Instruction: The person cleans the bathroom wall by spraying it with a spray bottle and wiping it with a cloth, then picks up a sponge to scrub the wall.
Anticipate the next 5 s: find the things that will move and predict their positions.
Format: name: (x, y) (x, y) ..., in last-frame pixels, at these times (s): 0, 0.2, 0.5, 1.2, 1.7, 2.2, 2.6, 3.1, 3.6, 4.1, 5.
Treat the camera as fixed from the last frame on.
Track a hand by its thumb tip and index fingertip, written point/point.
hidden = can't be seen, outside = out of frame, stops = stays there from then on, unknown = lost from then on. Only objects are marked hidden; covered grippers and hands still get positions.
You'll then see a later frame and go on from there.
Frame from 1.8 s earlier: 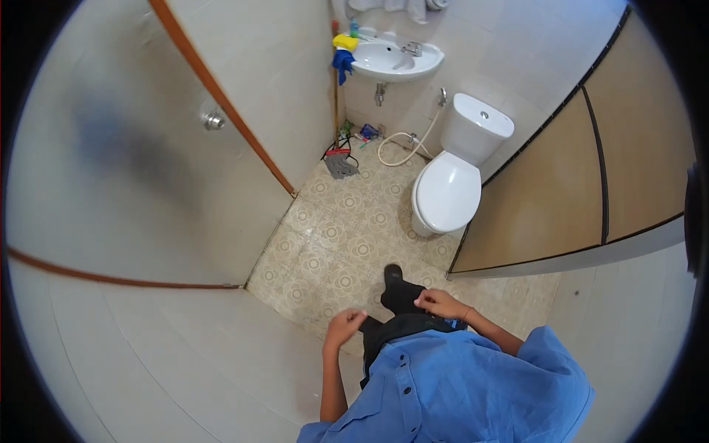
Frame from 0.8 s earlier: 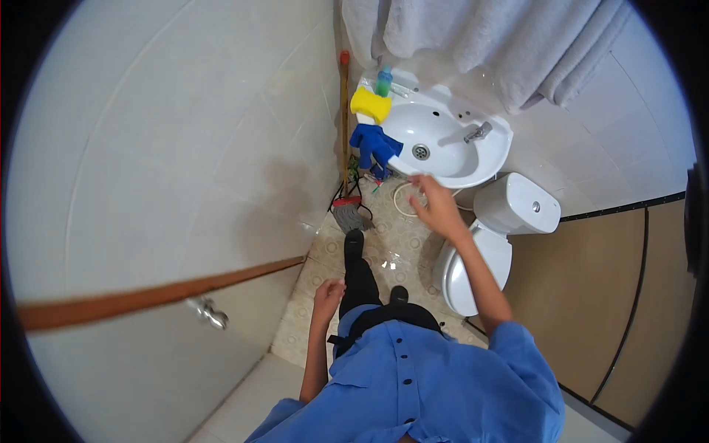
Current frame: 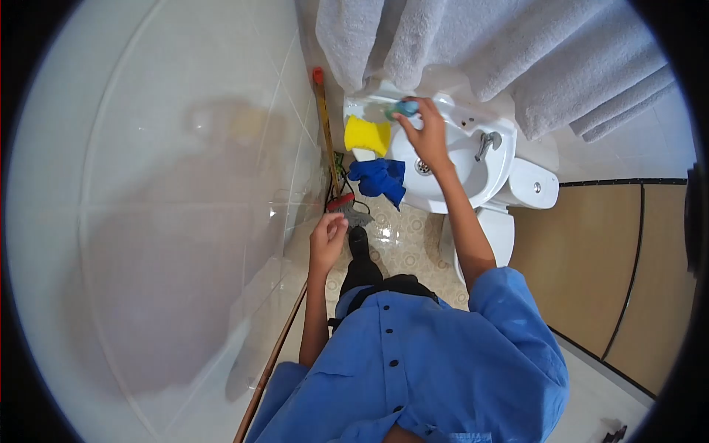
small blue and green spray bottle: (403, 110) (467, 171) (509, 264) (493, 373) (477, 423) (493, 426) (492, 421) (534, 394) (569, 363) (606, 336) (664, 335)
blue cleaning cloth: (379, 179) (379, 179) (384, 177) (330, 278) (356, 329) (449, 326) (484, 323) (471, 344) (475, 352) (536, 284) (584, 258)
left hand: (345, 222)/(341, 216) (362, 189)/(353, 181) (370, 174)/(361, 177) (318, 273)/(323, 266) (349, 321)/(359, 318) (459, 322)/(453, 320) (500, 315)/(491, 316) (482, 333)/(478, 333) (481, 343)/(477, 344) (546, 279)/(542, 280) (591, 255)/(590, 256)
right hand: (396, 116)/(405, 103) (466, 166)/(474, 161) (521, 250)/(519, 249) (502, 371)/(509, 368) (486, 424)/(487, 421) (502, 427)/(503, 427) (499, 420)/(500, 422) (540, 392)/(543, 393) (572, 361)/(577, 360) (609, 333)/(614, 338) (663, 333)/(668, 336)

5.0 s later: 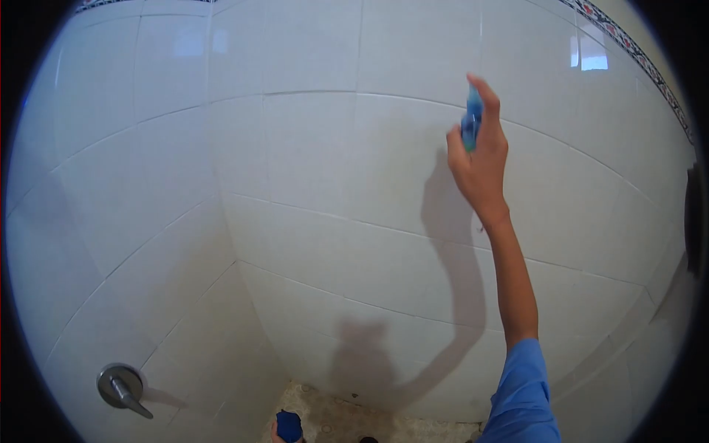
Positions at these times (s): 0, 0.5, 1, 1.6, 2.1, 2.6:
small blue and green spray bottle: (472, 120) (391, 18) (382, 8) (486, 44) (509, 60) (552, 75)
blue cleaning cloth: (289, 425) (266, 395) (271, 387) (289, 346) (296, 339) (296, 343)
left hand: (275, 424)/(283, 417) (264, 387)/(270, 383) (273, 388)/(274, 381) (293, 342)/(295, 340) (299, 333)/(301, 333) (302, 333)/(304, 336)
right hand: (462, 130)/(469, 80) (391, 31)/outside (385, 20)/outside (487, 57)/(479, 22) (508, 67)/(504, 35) (549, 75)/(549, 43)

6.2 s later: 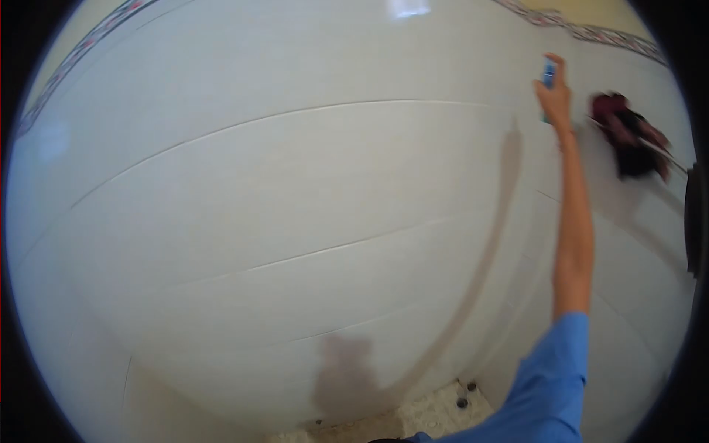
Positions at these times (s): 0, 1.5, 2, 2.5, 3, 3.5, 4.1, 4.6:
small blue and green spray bottle: (548, 84) (204, 53) (230, 246) (222, 435) (202, 431) (203, 430) (198, 406) (167, 369)
blue cleaning cloth: hidden outside outside outside outside (251, 415) (435, 15) outside
left hand: (291, 441)/(294, 440) outside outside/(315, 437) outside (211, 442)/(216, 433) (218, 437)/(213, 421) (199, 406)/(193, 400) (168, 373)/(156, 365)
right hand: (540, 79)/(546, 54) (215, 54)/(182, 26) (272, 269)/(266, 185) (220, 440)/(212, 416) outside/(221, 433) (258, 403)/(259, 383) (424, 19)/(429, 4) outside

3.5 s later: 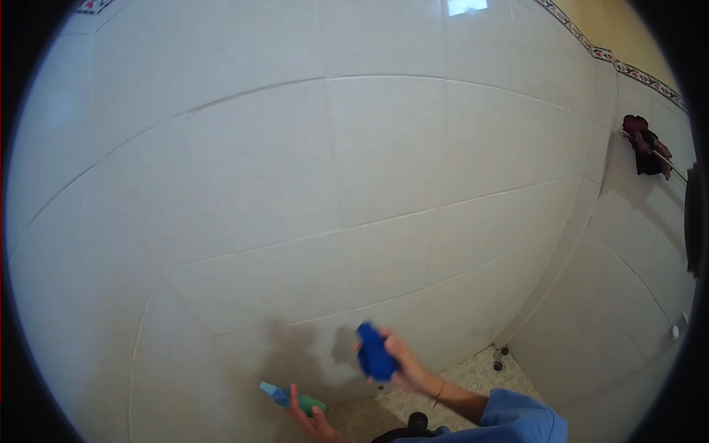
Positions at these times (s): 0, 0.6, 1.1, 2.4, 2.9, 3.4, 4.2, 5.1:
small blue and green spray bottle: (290, 399) (305, 363) (264, 327) (306, 311) (308, 316) (305, 318) (312, 295) (329, 264)
blue cleaning cloth: (376, 353) (526, 40) (511, 22) (540, 119) (501, 83) (485, 92) (474, 38) (449, 41)
left hand: (313, 401)/(299, 385) (315, 359)/(289, 360) (274, 329)/(241, 326) (317, 311)/(284, 306) (319, 316)/(285, 308) (315, 318)/(285, 310) (324, 299)/(311, 290) (343, 268)/(326, 259)
right hand: (393, 332)/(376, 318) (520, 41)/(523, 31) (505, 21)/(507, 14) (530, 65)/(524, 59) (510, 31)/(516, 23) (465, 80)/(484, 61) (454, 26)/(468, 4) (431, 30)/(436, 3)

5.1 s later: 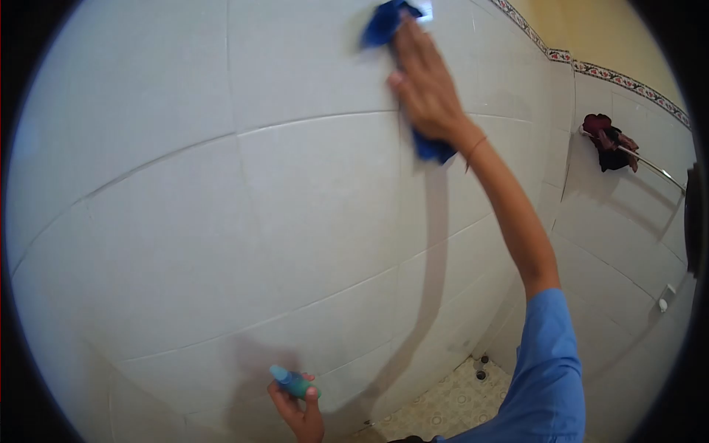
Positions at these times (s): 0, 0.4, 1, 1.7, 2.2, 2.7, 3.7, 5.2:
small blue and green spray bottle: (292, 382) (285, 366) (286, 363) (291, 364) (295, 366) (296, 364) (295, 367) (273, 187)
blue cleaning cloth: (412, 80) (396, 78) (328, 53) (187, 68) (124, 87) (65, 151) (155, 45) (175, 197)
left hand: (308, 385)/(288, 374) (303, 371)/(281, 360) (298, 373)/(285, 354) (303, 380)/(290, 354) (304, 381)/(290, 355) (305, 380)/(294, 354) (304, 383)/(294, 357) (169, 171)/(177, 165)
right hand: (386, 65)/(393, 23) (371, 54)/(377, 9) outside (146, 60)/(150, 7) (73, 69)/(89, 19) unknown

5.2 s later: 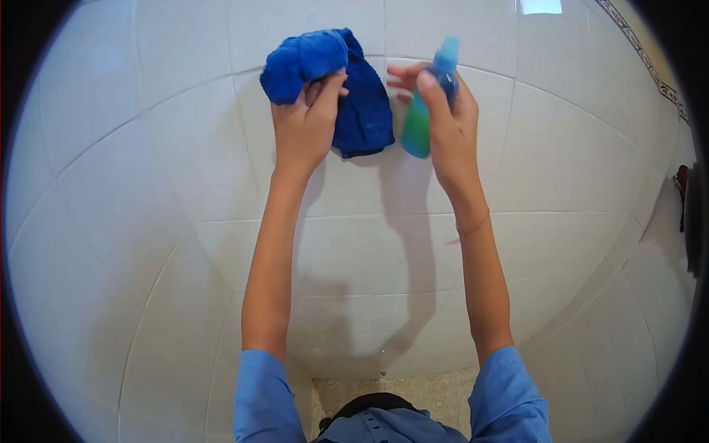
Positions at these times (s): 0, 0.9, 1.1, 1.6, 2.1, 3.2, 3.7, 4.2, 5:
small blue and green spray bottle: (431, 100) (415, 158) (445, 167) (458, 173) (461, 126) (461, 133) (516, 265) (495, 332) (439, 357)
blue cleaning cloth: (335, 89) (357, 180) (354, 196) (350, 208) (344, 187) (362, 195) outside outside outside
left hand: (339, 66)/(340, 66) (316, 134)/(303, 170) (276, 104)/(275, 139) (255, 102)/(277, 107) (279, 131)/(278, 100) (378, 159)/(313, 134) outside outside outside
right hand: (418, 74)/(404, 78) (376, 146)/(385, 140) (408, 152)/(412, 148) (427, 158)/(443, 157) (421, 122)/(446, 126) (436, 127)/(455, 127) (495, 257)/(503, 260) (479, 328)/(480, 328) (422, 348)/(428, 350)

